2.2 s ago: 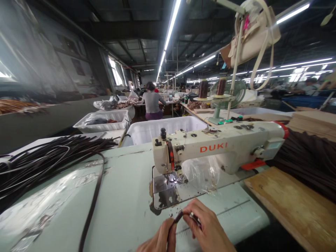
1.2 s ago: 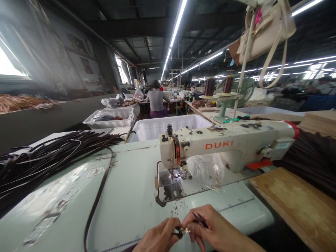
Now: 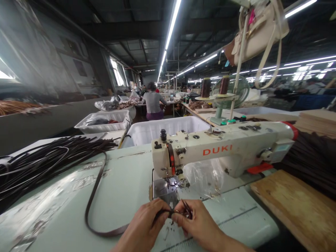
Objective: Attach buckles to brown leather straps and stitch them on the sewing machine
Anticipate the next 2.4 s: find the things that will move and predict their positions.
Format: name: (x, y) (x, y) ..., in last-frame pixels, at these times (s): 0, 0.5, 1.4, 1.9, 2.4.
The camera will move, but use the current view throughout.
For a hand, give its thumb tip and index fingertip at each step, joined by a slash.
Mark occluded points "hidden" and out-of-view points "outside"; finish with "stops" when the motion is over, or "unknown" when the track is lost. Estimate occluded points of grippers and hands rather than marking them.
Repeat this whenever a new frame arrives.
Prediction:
brown leather strap: (87, 213) (105, 180) (128, 155) (132, 144) (135, 145)
small metal buckle: (174, 212) (170, 190) hidden hidden hidden
left hand: (167, 212)/(170, 217) (165, 192)/(166, 194) (164, 190)/(169, 186) unknown
right hand: (172, 216)/(176, 221) (172, 198)/(171, 200) (174, 194)/(172, 194) (172, 198)/(175, 197) (174, 196)/(176, 196)

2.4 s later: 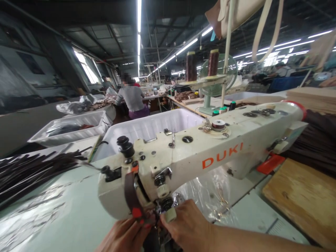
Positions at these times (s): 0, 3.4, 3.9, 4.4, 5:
brown leather strap: (90, 165) (110, 156) (113, 155) (113, 155) (91, 200)
left hand: (145, 239)/(152, 225) (151, 210)/(153, 206) (148, 214)/(149, 215) (147, 218)/(151, 217) (142, 223)/(148, 219)

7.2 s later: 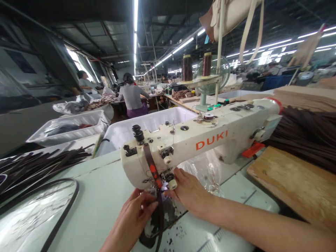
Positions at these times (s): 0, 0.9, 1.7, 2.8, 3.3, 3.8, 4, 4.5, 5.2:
brown leather strap: (161, 224) (160, 228) (160, 218) (168, 220) (168, 220) (168, 220) (168, 222) (169, 228) (167, 224)
dark thread snips: hidden hidden hidden hidden (186, 203) (183, 196) (182, 195) (180, 195) (178, 194)
left hand: (155, 200)/(154, 202) (153, 201)/(153, 207) (157, 223)/(158, 195) (162, 222)/(164, 204) unknown
right hand: (164, 193)/(169, 184) (163, 198)/(161, 190) (170, 194)/(175, 181) (171, 201)/(165, 200) (173, 210)/(182, 216) (177, 205)/(179, 213) (193, 244)/(215, 241) unknown

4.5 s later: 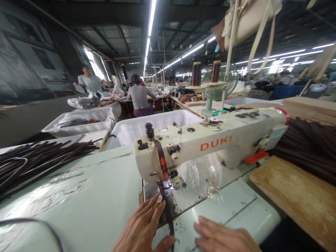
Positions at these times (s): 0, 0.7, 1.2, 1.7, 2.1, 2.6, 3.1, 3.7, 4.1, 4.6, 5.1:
brown leather strap: (170, 223) (168, 219) (168, 212) (168, 214) (168, 215) (168, 214) (168, 214) (168, 215) stops
dark thread snips: (182, 194) (180, 192) (195, 210) stops
left hand: (171, 241)/(169, 201) (172, 240)/(165, 203) (163, 223)/(168, 202) (167, 233)/(167, 202) (167, 237)/(168, 202) (170, 235)/(168, 201) (166, 237)/(167, 201) (167, 238)/(166, 200) (168, 239)/(166, 200) (167, 240)/(166, 200) (166, 238)/(167, 201)

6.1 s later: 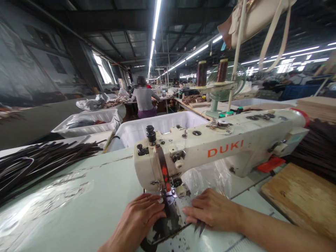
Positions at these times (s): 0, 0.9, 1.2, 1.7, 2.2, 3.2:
brown leather strap: (166, 206) (162, 194) (161, 194) (130, 181) (141, 196) (167, 234)
left hand: (164, 215)/(167, 208) (162, 195)/(163, 193) (161, 195)/(162, 192) (145, 208)/(160, 192) unknown

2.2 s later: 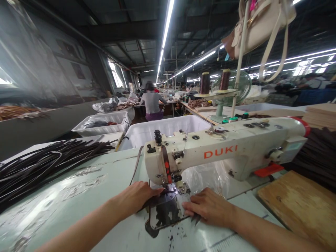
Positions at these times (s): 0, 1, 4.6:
brown leather strap: (147, 189) (168, 222) (174, 234)
right hand: (189, 213)/(187, 209) (190, 213)/(188, 208) (204, 233)/(201, 242)

